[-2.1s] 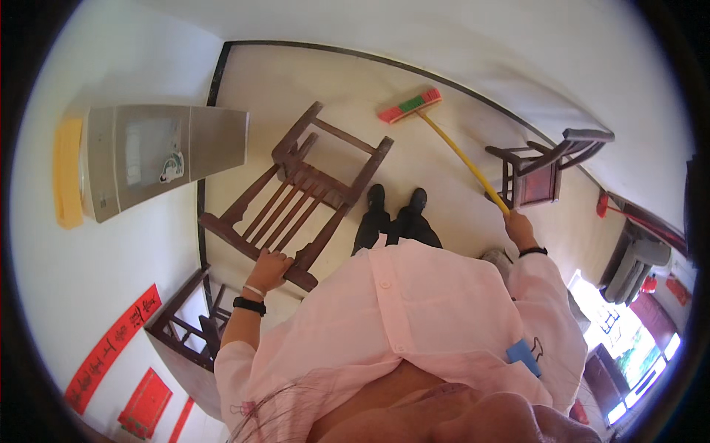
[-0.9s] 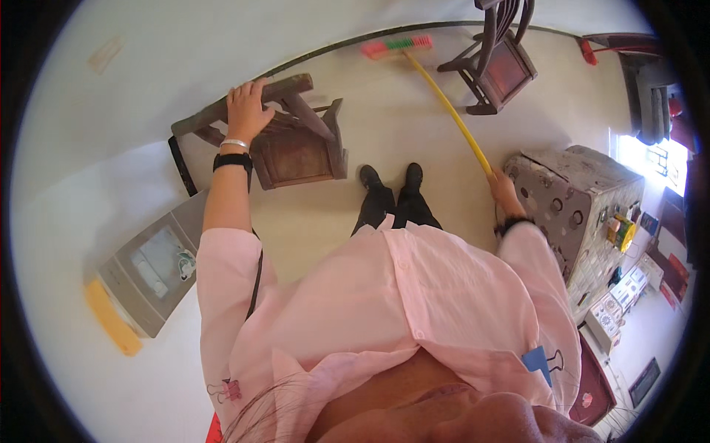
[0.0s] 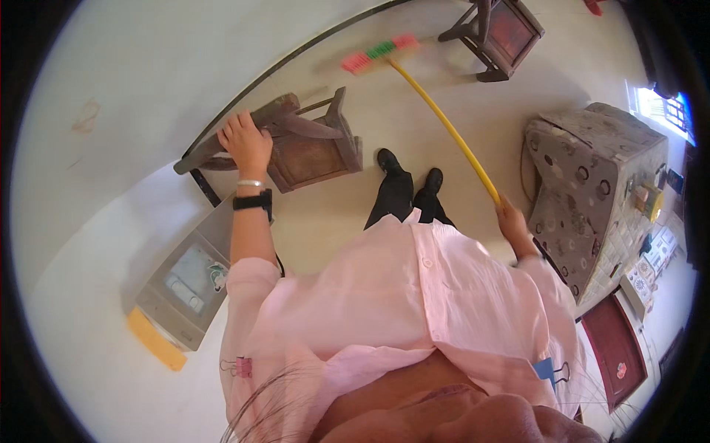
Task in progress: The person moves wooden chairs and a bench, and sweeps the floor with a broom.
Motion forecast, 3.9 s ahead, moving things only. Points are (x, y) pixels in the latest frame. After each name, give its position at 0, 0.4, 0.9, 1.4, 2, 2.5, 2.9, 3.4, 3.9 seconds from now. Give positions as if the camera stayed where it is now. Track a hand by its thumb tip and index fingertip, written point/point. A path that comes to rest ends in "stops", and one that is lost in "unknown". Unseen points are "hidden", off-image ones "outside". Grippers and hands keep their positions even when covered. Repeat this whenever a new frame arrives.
broom with yellow handle: (439, 115) (429, 116) (494, 215) (472, 156) (520, 191) (521, 175) (516, 197) (525, 194) (567, 151)
dark brown wooden chair: (297, 142) (296, 135) (287, 117) (281, 119) (300, 114) stops
wooden chair with reddish seat: (498, 31) (498, 31) (498, 31) (498, 31) (498, 31) (498, 31) (498, 31) (508, 13) (483, 8)
left hand: (259, 129)/(247, 114) (255, 116)/(247, 100) (246, 70)/(241, 52) (263, 61)/(252, 39) (361, 68)/(361, 45) (431, 43)/(433, 18) (468, 4)/outside outside outside
right hand: (498, 206)/(501, 197) (488, 187)/(490, 175) (518, 301)/(522, 295) (500, 243)/(502, 240) (518, 274)/(518, 271) (523, 245)/(520, 243) (513, 271)/(511, 277) (525, 268)/(524, 278) (551, 228)/(547, 239)

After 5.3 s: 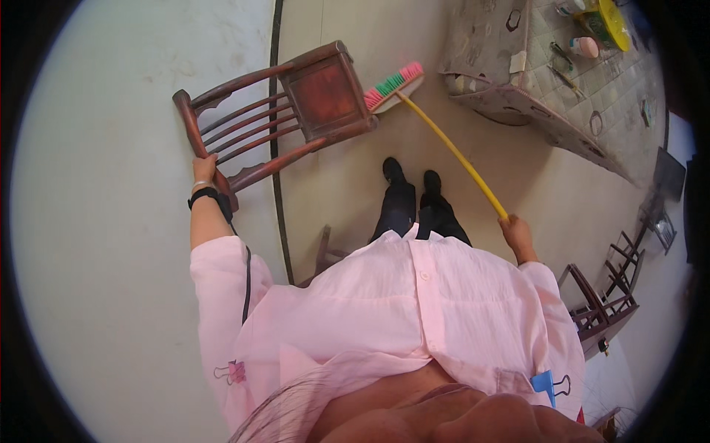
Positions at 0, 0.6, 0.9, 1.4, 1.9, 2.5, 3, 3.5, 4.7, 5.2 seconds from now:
broom with yellow handle: (449, 144) (483, 125) (474, 95) (453, 97) (401, 161) (365, 144) (373, 151) (393, 146) (392, 113) (394, 140)
wooden chair with reddish seat: (291, 111) (289, 126) (301, 162) (337, 194) (364, 186) (363, 183) (363, 180) (366, 187) (366, 205) (367, 198)
left hand: (214, 153)/(203, 158) (242, 159)/(227, 157) (282, 200)/(263, 191) (382, 247)/(381, 236) (430, 239)/(428, 235) unknown
right hand: (501, 221)/(508, 223) (531, 229)/(537, 234) (532, 202)/(538, 208) (560, 173)/(564, 168) (547, 170)/(546, 158) (559, 174)/(558, 153) (518, 143)/(517, 131) (562, 150)/(562, 132) (568, 121)/(567, 102) (566, 140)/(555, 117)

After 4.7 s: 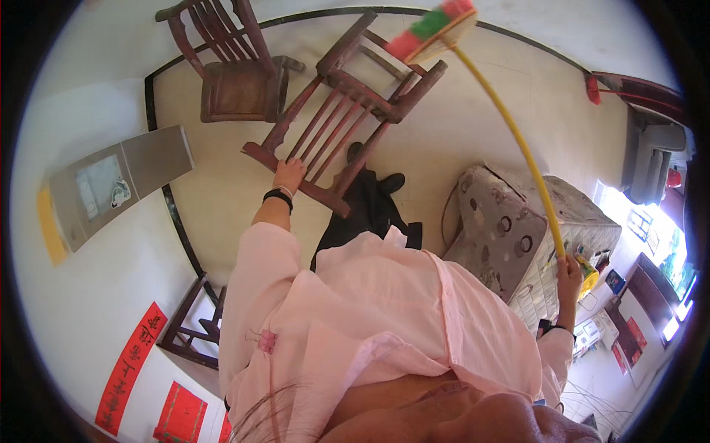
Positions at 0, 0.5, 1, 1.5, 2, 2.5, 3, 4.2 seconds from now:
broom with yellow handle: (517, 132) (502, 134) (487, 94) (485, 73) (471, 45) (518, 40) (541, 95) (495, 116)
left hand: (299, 175)/(301, 172) (291, 182)/(296, 175) (285, 185)/(288, 179) (281, 187)/(285, 179) (284, 187)/(286, 180) (281, 193)/(273, 178) (289, 190)/(287, 192) (291, 199)/(273, 207)
right hand: (561, 259)/(564, 255) (573, 256)/(579, 244) (552, 180)/(550, 188) (573, 98)/(577, 103) (556, 25)/(569, 32) (615, 89)/(620, 86) (605, 238)/(606, 241) (588, 204)/(593, 202)

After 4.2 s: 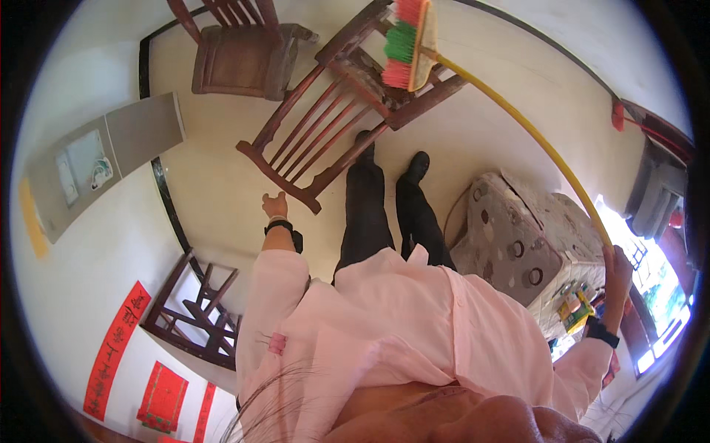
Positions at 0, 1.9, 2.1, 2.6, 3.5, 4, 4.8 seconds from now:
broom with yellow handle: (529, 128) (492, 173) (494, 174) (502, 175) (503, 203) (505, 185) (481, 88)
wooden chair with reddish seat: (347, 92) (350, 96) (353, 96) (350, 95) (384, 72) (402, 121) (347, 118)
left hand: (285, 190)/(265, 196) (295, 179)/(293, 184) (294, 178)/(293, 182) (294, 179)/(293, 182) (336, 141)/(333, 133) (337, 141)/(330, 139) (267, 165)/(273, 168)
right hand: (609, 251)/(614, 249) (527, 284)/(520, 299) (533, 274)/(529, 288) (532, 291)/(526, 307) (516, 285)/(518, 293) (501, 273)/(500, 278) (521, 175)/(523, 180)

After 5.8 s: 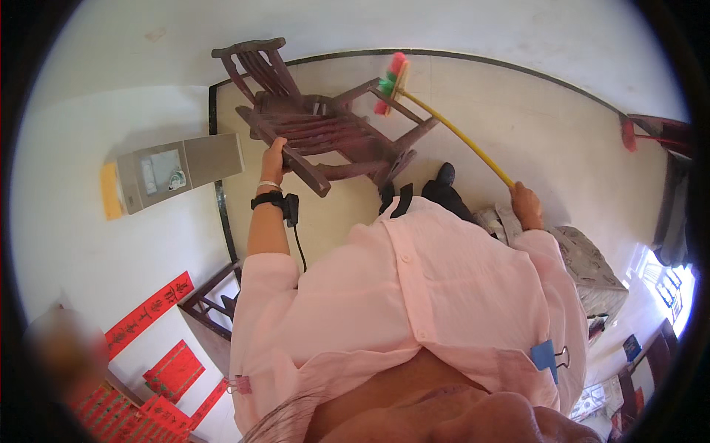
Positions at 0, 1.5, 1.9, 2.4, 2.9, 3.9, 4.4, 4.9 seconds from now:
broom with yellow handle: (455, 130) (425, 82) (466, 92) (481, 100) (509, 112) (577, 190) (565, 196) (502, 213)
wooden chair with reddish seat: (338, 135) (341, 140) (338, 138) (345, 135) (349, 134) (407, 88) (402, 72) (404, 68)
left hand: (284, 140)/(289, 147) (269, 171)/(274, 177) (268, 177)/(273, 183) (264, 169)/(269, 175) (265, 161)/(271, 163) (351, 27)/(352, 43) outside/(365, 9) outside/(364, 5)
right hand: (513, 188)/(519, 190) (496, 95)/(499, 96) (529, 122)/(532, 125) (549, 144)/(553, 147) (567, 164)/(568, 167) (610, 246)/(611, 248) (551, 289)/(552, 289) (462, 304)/(459, 304)

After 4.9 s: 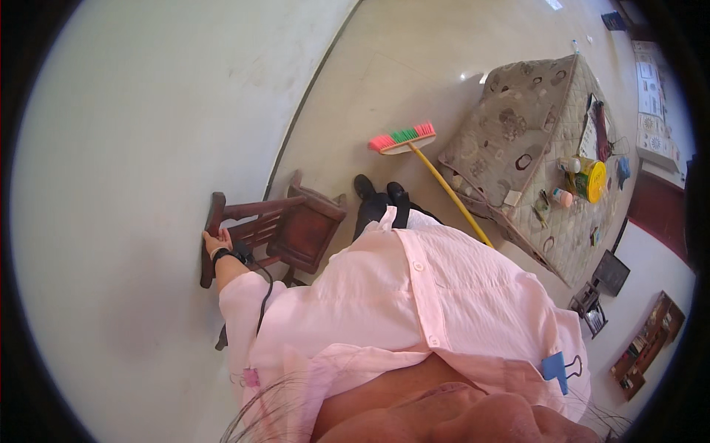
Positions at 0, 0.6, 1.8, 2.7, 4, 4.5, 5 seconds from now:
broom with yellow handle: (442, 182) (460, 143) (417, 128) (373, 115) (461, 2) (475, 23) outside
wooden chair with reddish seat: (283, 227) (263, 223) stops
left hand: (201, 231)/(217, 233) (249, 189)/(252, 194) (313, 199)/(309, 202) (401, 99)/(412, 117) (481, 20)/(482, 27) (492, 46)/(492, 51) (497, 9)/(499, 16)
right hand: (499, 260)/(498, 258) (467, 211)/(464, 214) (486, 125)/(485, 126) (440, 106)/(438, 105) (534, 10)/(528, 8) (541, 26)/(536, 26) (563, 8)/(555, 6)

